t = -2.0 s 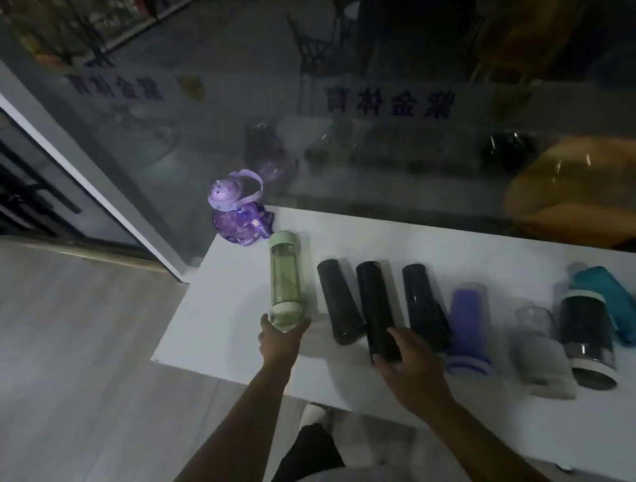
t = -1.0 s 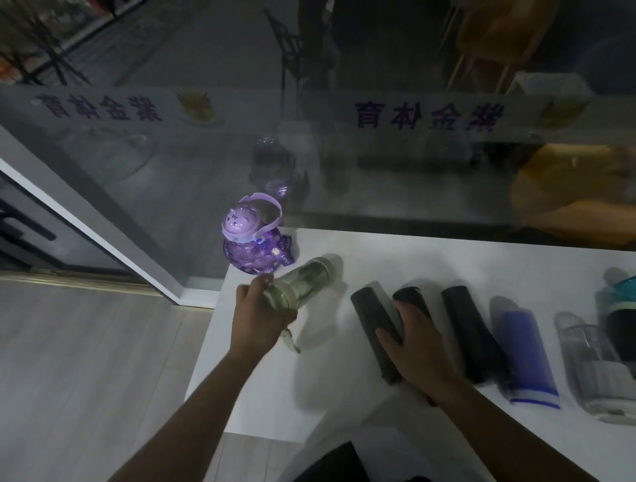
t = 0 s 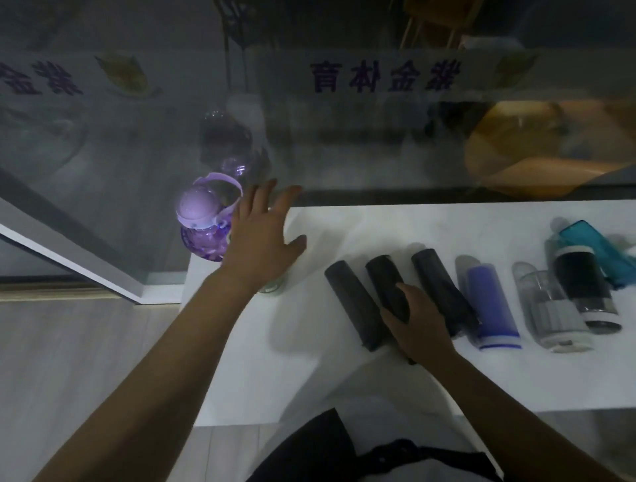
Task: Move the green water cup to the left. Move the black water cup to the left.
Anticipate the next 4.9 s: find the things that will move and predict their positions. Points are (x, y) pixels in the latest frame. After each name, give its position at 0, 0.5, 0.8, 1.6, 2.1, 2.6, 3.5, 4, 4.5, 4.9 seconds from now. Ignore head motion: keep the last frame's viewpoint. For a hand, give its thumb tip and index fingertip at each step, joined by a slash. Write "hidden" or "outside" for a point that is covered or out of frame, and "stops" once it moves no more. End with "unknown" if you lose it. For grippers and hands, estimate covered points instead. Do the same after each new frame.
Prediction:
smoky dark bottle with black flip lid: (356, 304) (356, 304) (356, 301) (318, 319) (297, 315) (292, 313) (284, 309) stops
tall glossy black flask: (391, 293) (400, 306) (402, 306) (398, 306) (393, 307) (394, 307) (395, 296) (354, 243) stops
left hand: (305, 237)/(296, 190) (383, 337)/(340, 315) (399, 320)/(358, 323) (340, 359)/(303, 330) (302, 326)/(303, 286) (342, 308)/(331, 263) (361, 369)/(349, 326) (358, 374)/(349, 328) (359, 374)/(355, 327) (423, 319)/(397, 287)
right hand: (382, 310)/(397, 285) (413, 339)/(419, 314) (417, 352)/(420, 322) (411, 354)/(410, 318) (403, 360)/(399, 326) (407, 362)/(408, 323) (407, 337)/(421, 313) (359, 247)/(354, 212) (359, 242)/(367, 194) (500, 307)/(516, 289)

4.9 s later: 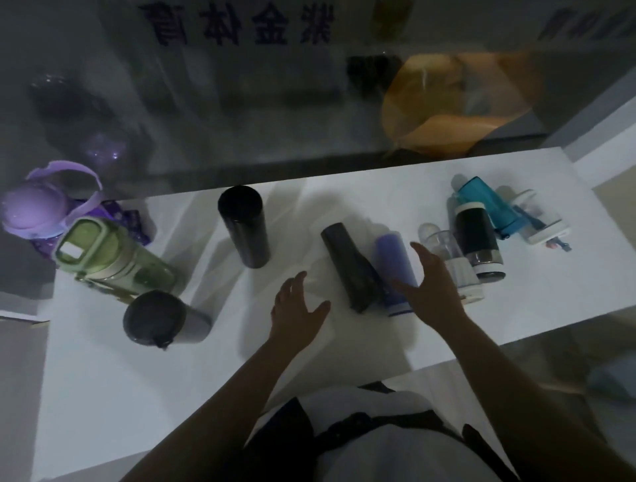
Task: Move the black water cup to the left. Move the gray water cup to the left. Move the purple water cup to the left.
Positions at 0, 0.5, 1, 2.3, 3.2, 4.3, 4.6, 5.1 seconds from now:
gray bottle with wrist strap: (351, 266) (352, 260) (347, 278) (274, 294) stops
lavender cup with blue-striped lid: (396, 271) (398, 272) (388, 268) (374, 269) (360, 239) stops
left hand: (329, 300)/(303, 269) (382, 283)/(363, 286) (375, 300)/(345, 301) (370, 279)/(358, 233) (364, 367)/(327, 335) (503, 381)/(458, 335) (513, 332)/(460, 302) (503, 293)/(456, 289)
right hand: (395, 279)/(411, 257) (393, 310)/(408, 286) (399, 306)/(400, 276) (395, 303)/(400, 277) (365, 246)/(356, 202) (556, 384)/(552, 337) (555, 337)/(545, 296) (560, 296)/(540, 260)

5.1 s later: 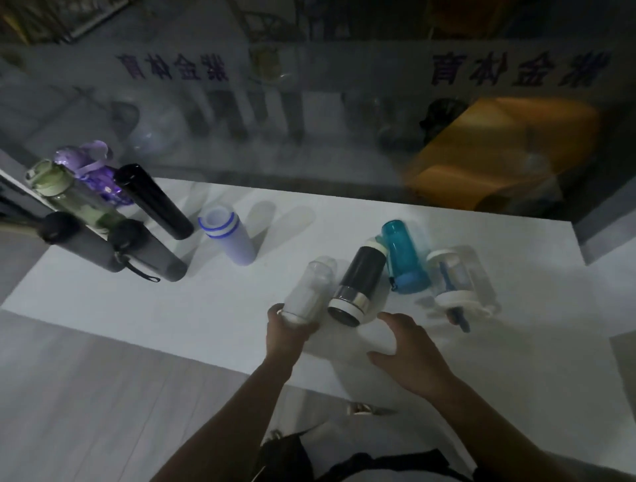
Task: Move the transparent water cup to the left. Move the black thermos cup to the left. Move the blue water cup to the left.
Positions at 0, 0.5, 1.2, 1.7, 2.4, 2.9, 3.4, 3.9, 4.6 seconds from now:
transparent cup with beige lid: (308, 293) (227, 308) (221, 304) stops
black thermos with silver and white bands: (359, 283) (359, 283) (359, 283) (360, 279) (332, 265) (307, 266) (299, 273) stops
left hand: (322, 327)/(292, 309) (231, 323)/(216, 286) (265, 300)/(250, 260) (370, 318)/(338, 280) (327, 281)/(312, 249) (297, 269)/(312, 239) (320, 274)/(328, 240) (414, 283)/(403, 273) (420, 276)/(395, 276)
right hand: (365, 351)/(380, 311) (337, 339)/(337, 301) (346, 333)/(353, 302) (388, 351)/(407, 324) (388, 358)/(406, 335) (367, 341)/(387, 318) (367, 357)/(390, 337) (432, 353)/(457, 337) (489, 342)/(498, 320)

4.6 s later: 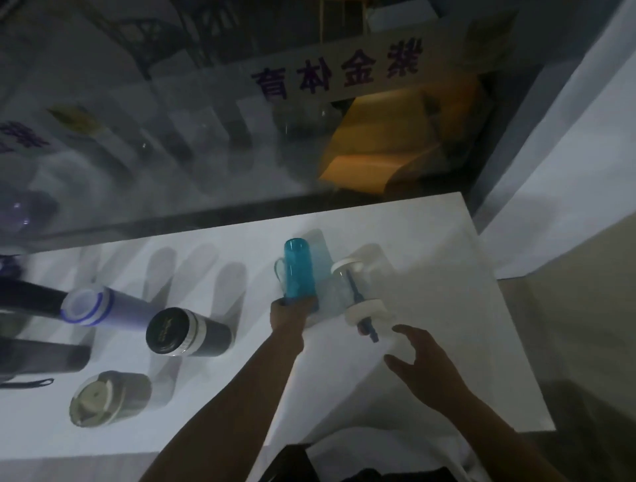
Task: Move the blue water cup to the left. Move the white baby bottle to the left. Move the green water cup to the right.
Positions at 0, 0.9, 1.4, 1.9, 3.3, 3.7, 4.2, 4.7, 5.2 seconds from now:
teal blue water bottle: (299, 274) (277, 255) stops
white baby bottle with blue straw: (358, 295) (358, 295) (358, 295) (349, 292) (353, 332) stops
left hand: (317, 300)/(299, 302) (273, 265)/(271, 225) (282, 287)/(262, 243) (283, 392)/(265, 347) (261, 414)/(256, 372) outside/(207, 450) outside outside outside
right hand: (385, 355)/(394, 326) (362, 358)/(373, 327) (354, 338)/(377, 312) (331, 324)/(366, 296) (267, 343)/(292, 301) outside/(214, 426) outside outside outside

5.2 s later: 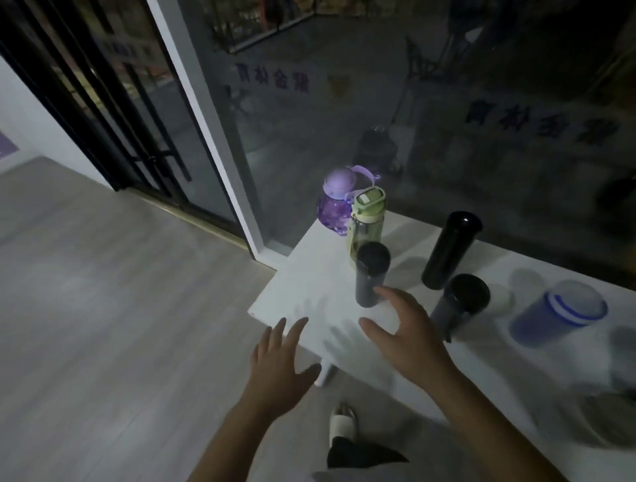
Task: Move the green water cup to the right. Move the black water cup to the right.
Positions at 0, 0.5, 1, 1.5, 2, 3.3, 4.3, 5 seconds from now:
green translucent water bottle: (366, 221) (366, 221) (372, 219) (388, 202) (385, 199) (392, 194) stops
smoky dark bottle with black flip lid: (371, 272) (372, 271) (371, 272) (365, 272) (363, 269) (352, 245) (386, 257) (436, 213)
tall glossy black flask: (451, 249) (451, 249) (451, 249) (451, 249) (451, 249) (451, 249) (491, 238) (494, 237)
left hand: (320, 360)/(304, 312) (356, 230)/(358, 187) (373, 211)/(395, 191) (393, 192)/(412, 168) (399, 185)/(410, 164) (366, 192)/(376, 175) (374, 265)/(405, 242) (438, 217)/(450, 194)
right hand: (361, 318)/(373, 287) (354, 269)/(373, 242) (351, 264)/(374, 241) (347, 261)/(380, 246) (345, 260)/(382, 249) (374, 230)/(402, 224) (491, 228)/(505, 203) (492, 222)/(513, 199)

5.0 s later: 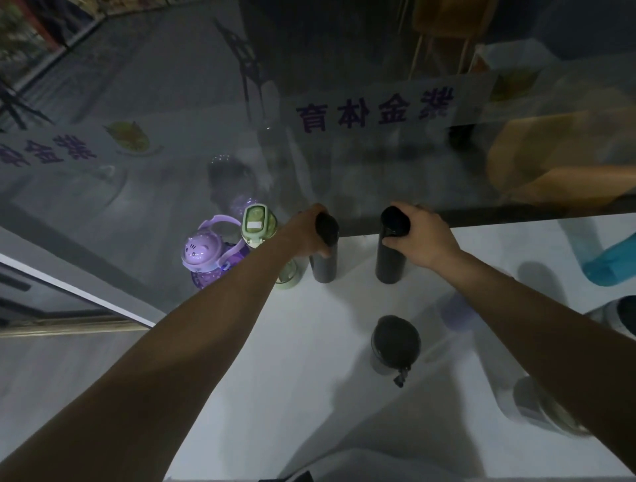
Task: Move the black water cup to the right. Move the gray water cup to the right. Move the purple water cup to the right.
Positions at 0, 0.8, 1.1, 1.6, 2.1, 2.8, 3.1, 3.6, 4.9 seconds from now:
gray bottle with wrist strap: (395, 345) (395, 345) (395, 345) (395, 345) (395, 345) (416, 338) (467, 245) (466, 237) (460, 239)
lavender cup with blue-striped lid: (459, 311) (459, 311) (459, 311) (459, 311) (459, 311) (494, 309) (492, 306) (519, 317) (514, 237)
left hand: (328, 255)/(329, 220) (340, 259)/(336, 220) (340, 259)/(333, 217) (351, 279)/(326, 233) (421, 418)/(383, 339) (431, 346)/(427, 305) (486, 245)/(484, 200) (482, 240)/(478, 212) (470, 348)/(437, 308)
right hand: (383, 240)/(392, 204) (381, 234)/(386, 196) (380, 233)/(385, 196) (413, 271)/(432, 231) (462, 422)/(469, 379) (506, 319)/(496, 266) (504, 319)/(488, 271) (528, 336)/(522, 284) (512, 238)/(515, 203)

